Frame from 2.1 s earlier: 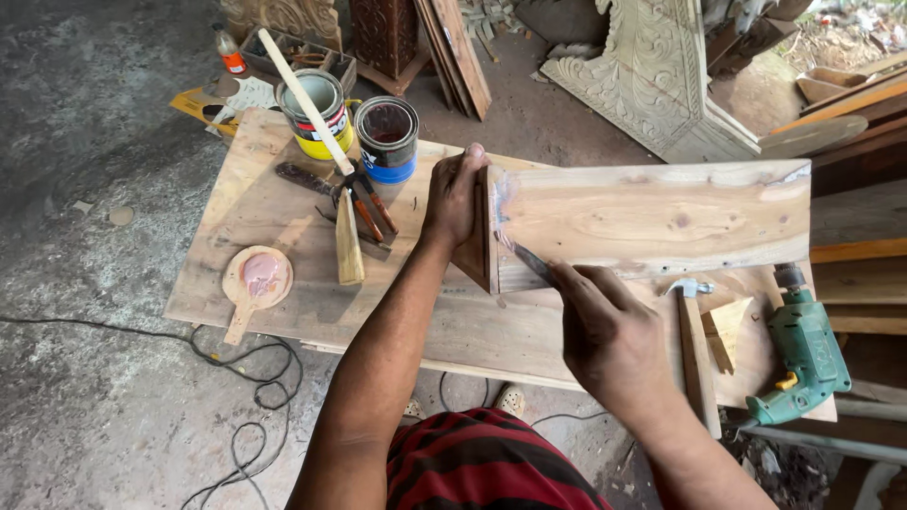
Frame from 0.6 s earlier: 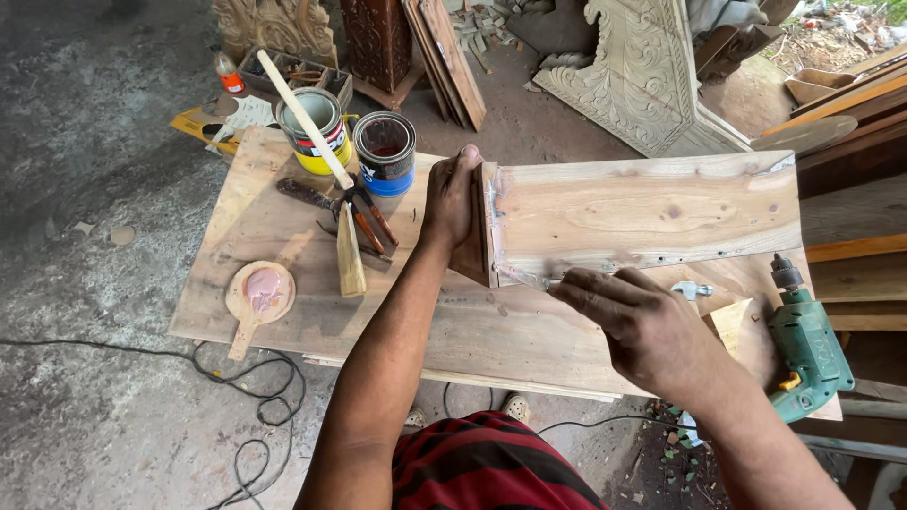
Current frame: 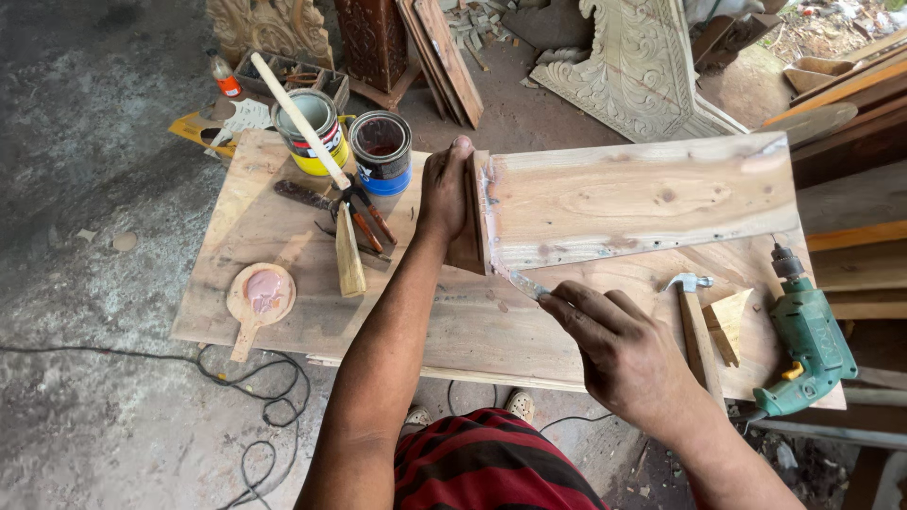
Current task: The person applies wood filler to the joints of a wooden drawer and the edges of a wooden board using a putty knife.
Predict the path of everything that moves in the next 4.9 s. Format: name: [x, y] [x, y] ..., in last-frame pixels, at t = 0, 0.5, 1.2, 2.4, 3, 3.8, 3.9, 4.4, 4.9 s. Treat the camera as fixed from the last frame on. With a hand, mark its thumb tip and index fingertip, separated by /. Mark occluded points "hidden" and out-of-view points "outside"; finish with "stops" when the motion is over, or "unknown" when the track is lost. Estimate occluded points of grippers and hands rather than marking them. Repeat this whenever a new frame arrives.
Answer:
wooden drawer: [631, 203] [630, 204] [626, 205] [616, 196] [612, 197] [623, 201] stops
metal putty knife: [530, 288] [543, 287] [534, 235] [605, 284] [575, 289] [581, 282] [576, 284] [554, 287] [540, 291]
left hand: [462, 136]/[485, 173] [463, 138]/[487, 174] [468, 143]/[474, 176] [445, 133]/[462, 166] [448, 131]/[465, 168] [456, 135]/[471, 166] stops
right hand: [592, 345]/[545, 294] [584, 337]/[549, 294] [580, 259]/[551, 227] [624, 326]/[602, 294] [590, 336]/[585, 299] [596, 333]/[591, 295] [596, 340]/[589, 300] [578, 334]/[569, 295] [575, 342]/[565, 297]

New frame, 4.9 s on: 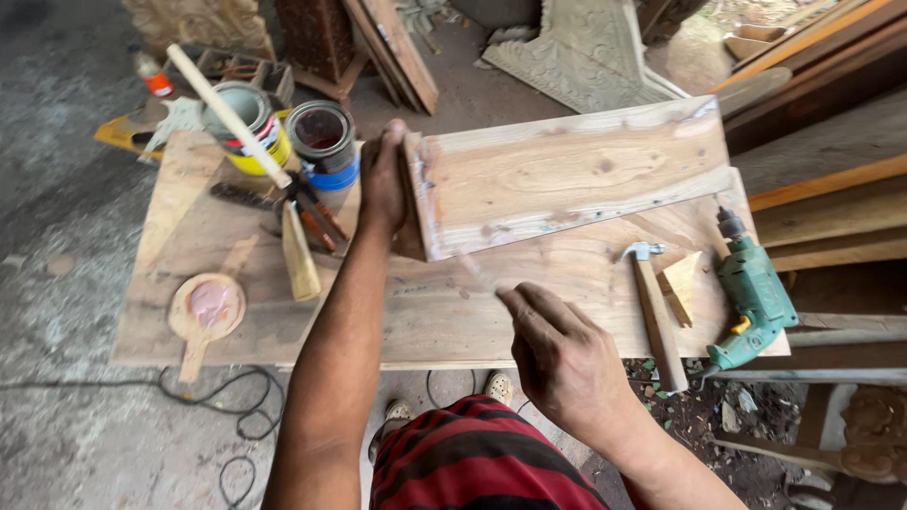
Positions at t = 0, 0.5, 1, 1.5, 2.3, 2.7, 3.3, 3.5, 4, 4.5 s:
wooden drawer: [567, 174] [554, 173] [548, 172] [545, 171] [544, 178] stops
metal putty knife: [489, 280] [595, 241] [595, 240] [601, 253] [607, 236] [628, 247] [616, 238] [608, 238] [624, 245] [607, 259]
left hand: [396, 125]/[415, 156] [387, 117]/[410, 150] [379, 119]/[396, 146] [375, 125]/[392, 155] [377, 129]/[397, 161] [377, 127]/[395, 160] [383, 128]/[403, 157] stops
right hand: [529, 327]/[514, 285] [590, 281]/[597, 249] [593, 266]/[603, 238] [619, 292]/[620, 250] [617, 283]/[617, 241] [639, 279]/[634, 252] [628, 285]/[629, 248] [619, 291]/[618, 253] [650, 282]/[643, 246] [633, 291]/[623, 257]

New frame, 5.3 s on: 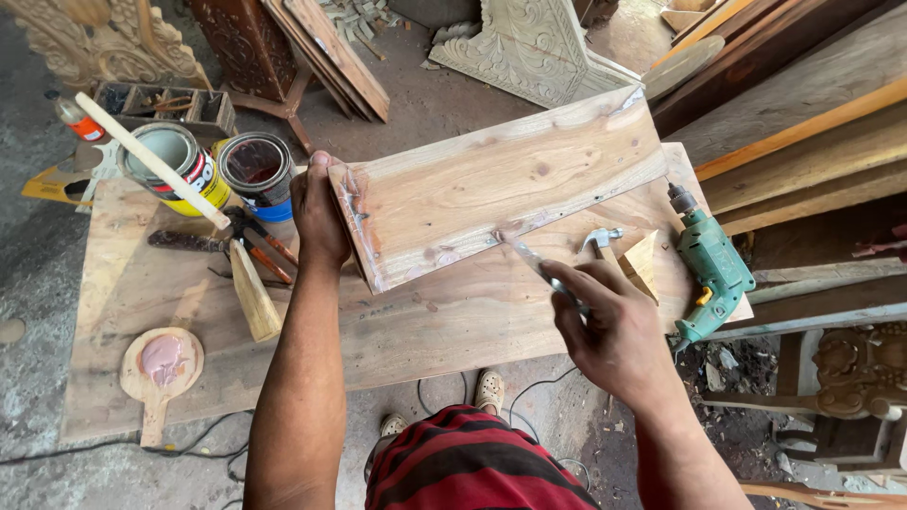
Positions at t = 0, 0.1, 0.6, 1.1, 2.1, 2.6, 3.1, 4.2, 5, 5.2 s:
wooden drawer: [499, 186] [497, 184] [496, 177] [490, 185] [489, 175] [486, 178] [482, 185] [475, 193] [464, 183] [465, 185]
metal putty knife: [534, 262] [522, 259] [559, 243] [583, 248] [576, 236] [588, 230] [601, 231] [606, 232] [598, 227] [589, 229]
left hand: [313, 152]/[346, 188] [313, 151]/[347, 189] [309, 143]/[340, 179] [307, 150]/[335, 183] [328, 157]/[326, 154] [313, 154]/[329, 170] [301, 154]/[327, 179] [298, 159]/[317, 175] [284, 150]/[302, 168] [287, 149]/[302, 166]
right hand: [559, 299]/[547, 261] [549, 298]/[535, 261] [571, 278]/[568, 246] [595, 280]/[589, 246] [584, 275]/[585, 241] [610, 270]/[605, 236] [613, 263]/[607, 234] [623, 264]/[621, 239] [610, 263]/[599, 234] [593, 261]/[599, 231]

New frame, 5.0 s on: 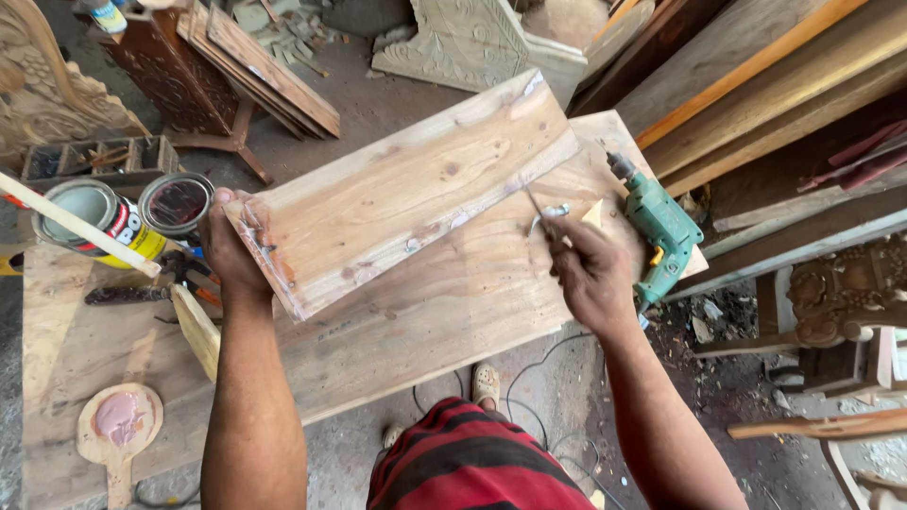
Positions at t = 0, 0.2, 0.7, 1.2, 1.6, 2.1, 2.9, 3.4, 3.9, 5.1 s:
wooden drawer: [408, 193] [409, 194] [409, 191] [410, 192] [420, 208] [380, 175] [402, 289] [450, 293] [392, 318] [394, 322]
metal putty knife: [540, 213] [532, 216] [534, 213] [552, 202] [573, 198] [605, 208] [660, 194] [661, 256] [598, 347] [520, 250]
left hand: [218, 193]/[240, 207] [222, 192]/[240, 205] [215, 187]/[235, 205] [219, 196]/[242, 205] [229, 205]/[262, 213] [189, 180]/[202, 202] [222, 319]/[262, 330] [294, 373]/[309, 372] [274, 401]/[262, 349] [324, 411]/[276, 389]
right hand: [558, 247]/[542, 220] [541, 247]/[541, 217] [566, 242]/[549, 211] [587, 235]/[569, 208] [590, 221]/[578, 202] [618, 232]/[609, 219] [632, 224]/[618, 213] [610, 281]/[610, 277] [557, 363]/[557, 363] [510, 283]/[504, 281]

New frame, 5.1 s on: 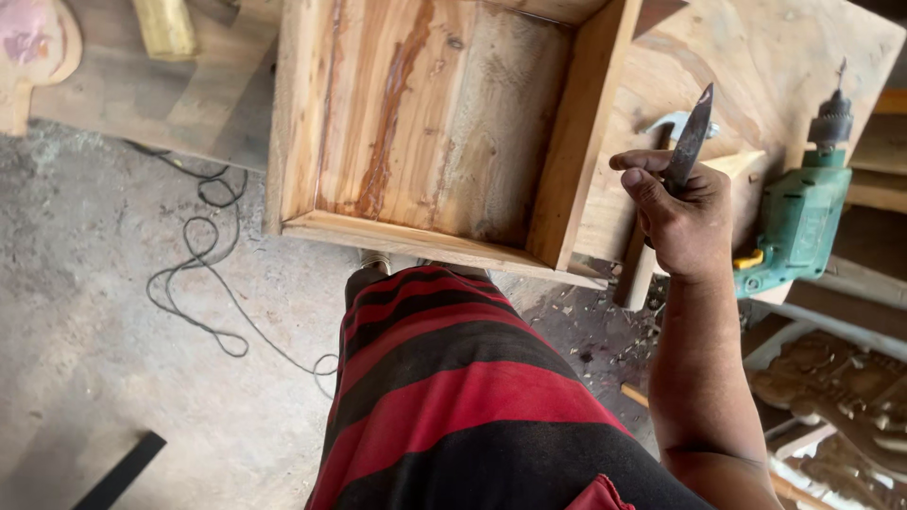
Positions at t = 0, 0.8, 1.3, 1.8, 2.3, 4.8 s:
wooden drawer: [439, 120] [439, 120] [498, 157] [643, 85] hidden hidden
metal putty knife: [689, 142] [675, 153] [689, 133] [782, 156] [782, 299] hidden
left hand: [256, 186]/[188, 98] [280, 75]/outside [374, 57]/outside unknown
right hand: [629, 174]/[622, 166] [642, 147]/[653, 151] [664, 132]/[678, 153] [722, 144]/[715, 104] [730, 279]/[729, 250] [291, 97]/[253, 91]

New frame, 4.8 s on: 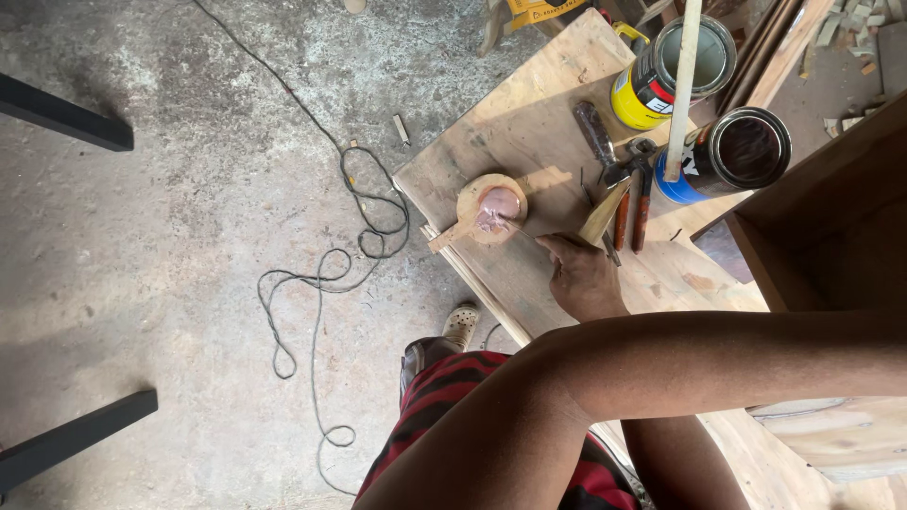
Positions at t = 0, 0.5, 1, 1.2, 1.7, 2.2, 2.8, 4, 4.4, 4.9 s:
wooden drawer: hidden hidden hidden outside outside outside [902, 326] outside outside outside
metal putty knife: hidden [518, 241] [531, 230] [603, 276] [894, 461] outside outside outside outside outside
right hand: [559, 258]/[538, 239] [537, 255]/[527, 244] [540, 256]/[538, 236] [560, 311]/[555, 289] [864, 505]/[885, 469] outside outside outside outside outside

